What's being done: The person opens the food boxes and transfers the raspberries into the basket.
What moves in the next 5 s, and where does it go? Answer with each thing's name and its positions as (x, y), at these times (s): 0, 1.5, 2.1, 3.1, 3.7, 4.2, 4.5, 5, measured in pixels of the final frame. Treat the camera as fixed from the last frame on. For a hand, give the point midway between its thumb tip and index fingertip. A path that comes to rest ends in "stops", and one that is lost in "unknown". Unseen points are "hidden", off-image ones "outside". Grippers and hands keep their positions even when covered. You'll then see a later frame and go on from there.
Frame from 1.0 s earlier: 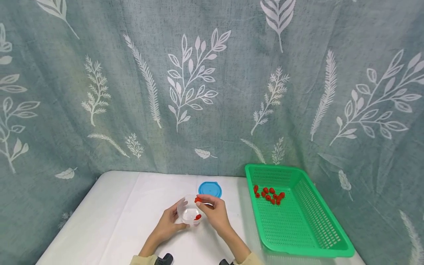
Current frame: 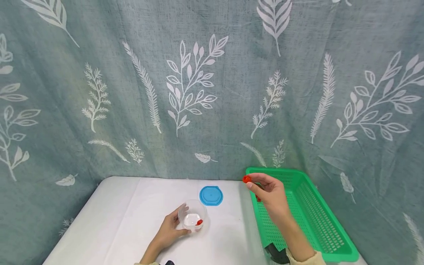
red raspberry: (247, 179) (280, 189) (276, 192) stops
right hand: (250, 179) (282, 187) (272, 177) (208, 212) (201, 211) (204, 213) (205, 216) (204, 218)

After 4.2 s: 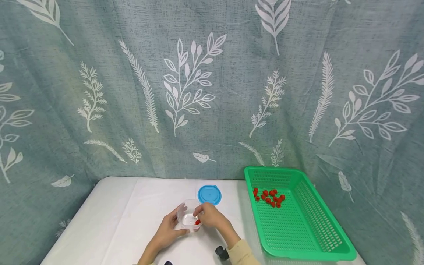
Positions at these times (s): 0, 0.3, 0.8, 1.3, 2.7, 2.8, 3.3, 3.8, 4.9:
red raspberry: (198, 222) (198, 222) (196, 224) (194, 225) (201, 202) (201, 204) (206, 216) (227, 211) (281, 178)
right hand: (202, 214) (204, 216) (203, 218) (201, 219) (205, 200) (205, 202) (209, 212) (231, 209) (283, 176)

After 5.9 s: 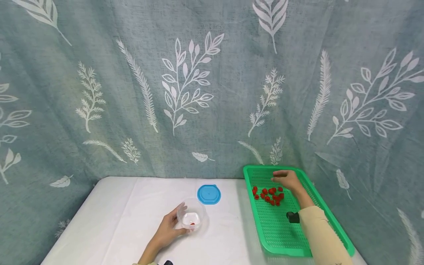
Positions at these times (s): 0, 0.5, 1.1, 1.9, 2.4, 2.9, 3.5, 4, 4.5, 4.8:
red raspberry: (193, 225) (193, 225) (193, 225) (193, 225) hidden hidden hidden (187, 212) (192, 201) (193, 203)
right hand: (275, 175) (257, 175) (214, 219) (200, 203) (195, 215) (198, 220) (196, 218) (193, 211) (196, 199) (199, 199)

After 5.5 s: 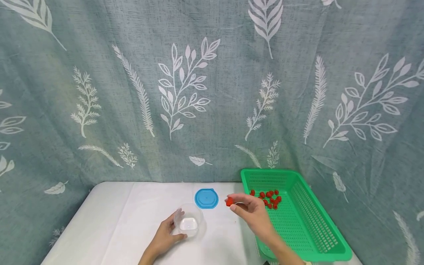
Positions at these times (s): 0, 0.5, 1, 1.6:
red raspberry: (229, 202) (264, 176) (272, 176) hidden
right hand: (234, 199) (265, 176) (273, 174) unknown

